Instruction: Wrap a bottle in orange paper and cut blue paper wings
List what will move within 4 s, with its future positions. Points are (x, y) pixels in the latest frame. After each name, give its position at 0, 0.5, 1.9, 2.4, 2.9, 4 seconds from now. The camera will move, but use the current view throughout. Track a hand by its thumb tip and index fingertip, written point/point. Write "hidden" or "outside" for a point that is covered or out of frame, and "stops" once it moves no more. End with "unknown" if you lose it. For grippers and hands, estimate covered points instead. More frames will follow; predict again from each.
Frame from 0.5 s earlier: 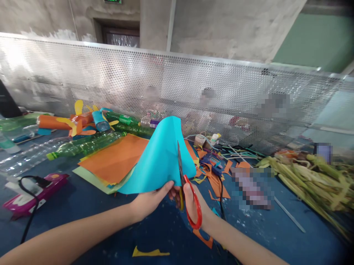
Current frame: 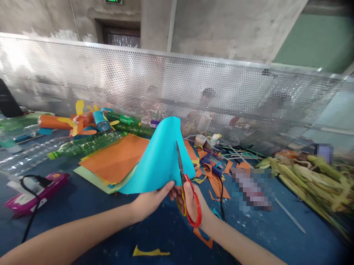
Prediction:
large blue paper sheet: (160, 159) (164, 154) (171, 143) (160, 176) (170, 189) (177, 179)
red and yellow scissors: (185, 182) (186, 177) (190, 169) (198, 161) (213, 164) (237, 147)
left hand: (174, 181)/(175, 196) (158, 169)/(169, 173) (175, 143)/(170, 154) (173, 164)/(176, 156) (179, 175)/(175, 170) (182, 157)/(196, 147)
right hand: (181, 182)/(177, 198) (181, 178)/(180, 193) (185, 170)/(184, 182) (193, 163)/(195, 171) (201, 162)/(206, 166) (212, 157)/(221, 158)

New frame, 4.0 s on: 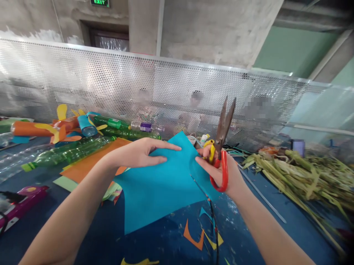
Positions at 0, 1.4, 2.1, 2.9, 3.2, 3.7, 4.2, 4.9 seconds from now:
large blue paper sheet: (163, 183) (154, 184) (152, 188) (149, 188) (148, 188) (149, 188) (149, 190) (147, 195)
red and yellow scissors: (219, 147) hidden (191, 183) (186, 181) stops
left hand: (167, 161)/(181, 150) (144, 149)/(158, 133) (146, 155)/(162, 134) (141, 155)/(159, 132) (140, 156)/(158, 131) (140, 156)/(158, 131) (142, 157)/(158, 128) (143, 165)/(164, 133)

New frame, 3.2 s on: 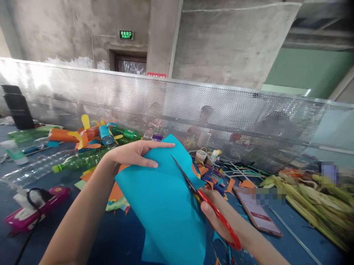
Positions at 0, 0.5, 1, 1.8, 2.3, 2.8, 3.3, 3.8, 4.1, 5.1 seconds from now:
large blue paper sheet: (165, 199) (166, 199) (165, 201) (165, 205) (163, 205) (161, 205) (166, 209) (166, 211) stops
left hand: (159, 167)/(175, 146) (158, 167)/(174, 145) (160, 168)/(175, 143) (161, 176)/(180, 148) (161, 174)/(177, 146) (163, 170)/(177, 145) (165, 177)/(182, 149) (165, 182)/(184, 153) (165, 181)/(183, 152) (165, 185)/(186, 155)
right hand: (199, 201)/(195, 210) (200, 202)/(194, 207) (198, 204)/(194, 206) (197, 211)/(195, 213) (197, 204)/(196, 212) (197, 205)/(195, 211) (196, 209)/(195, 215) (196, 210)/(191, 213) (195, 211)/(194, 218) (195, 211)/(192, 217)

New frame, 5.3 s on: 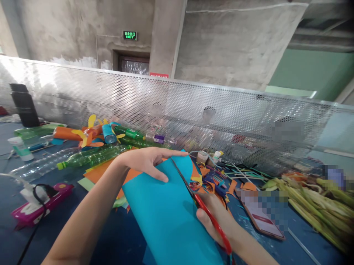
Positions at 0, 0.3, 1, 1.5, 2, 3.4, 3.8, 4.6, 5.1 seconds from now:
large blue paper sheet: (168, 210) (169, 210) (168, 210) (170, 211) (147, 198) (133, 172) stops
red and yellow scissors: (196, 199) (196, 199) (195, 198) (194, 194) (209, 183) (205, 187) stops
blue paper strip: hidden hidden hidden hidden (167, 154) (169, 197) (172, 218) (184, 250) (184, 250)
right hand: (197, 211)/(194, 215) (196, 211)/(200, 216) (193, 206)/(203, 212) (191, 200)/(203, 210) (204, 184)/(214, 191) (182, 198)/(182, 181) (178, 210)/(175, 212) (218, 186)/(219, 185) (222, 178)/(222, 177)

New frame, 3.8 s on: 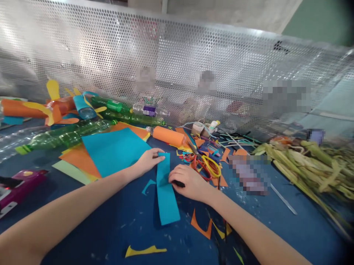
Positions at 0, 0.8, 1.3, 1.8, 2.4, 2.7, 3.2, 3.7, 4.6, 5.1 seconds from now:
blue paper strip: (166, 190) (180, 215) stops
cream-colored pen: hidden hidden hidden hidden (180, 166) (186, 172) (187, 172) (188, 166) (182, 174) (181, 174)
left hand: (166, 157)/(165, 155) (173, 175)/(171, 174) (176, 180)/(179, 174) (175, 181)/(178, 174) (174, 172)/(177, 167) (174, 173)/(173, 176) (175, 174)/(174, 178) (174, 179)/(171, 180) (179, 213)/(179, 193) (179, 213)/(179, 193)
right hand: (173, 184)/(170, 186) (213, 155)/(214, 154) (217, 147)/(217, 147) (223, 142)/(224, 142) (187, 160)/(185, 162) (176, 167)/(181, 170) (178, 167)/(183, 172) (194, 162)/(193, 165) (176, 170)/(181, 174) (175, 170)/(180, 173)

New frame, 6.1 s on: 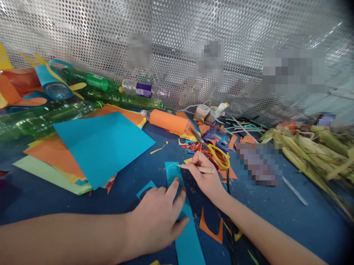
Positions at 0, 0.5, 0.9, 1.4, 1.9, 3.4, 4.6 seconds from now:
cream-colored pen: (196, 169) (198, 170) (199, 171) (191, 170) (189, 172) (187, 170) (194, 168)
right hand: (189, 163)/(196, 168) (191, 164)/(199, 169) (191, 164)/(199, 170) (185, 163)/(189, 168) (180, 167)/(187, 171) (179, 166)/(186, 170) (186, 163)/(193, 169)

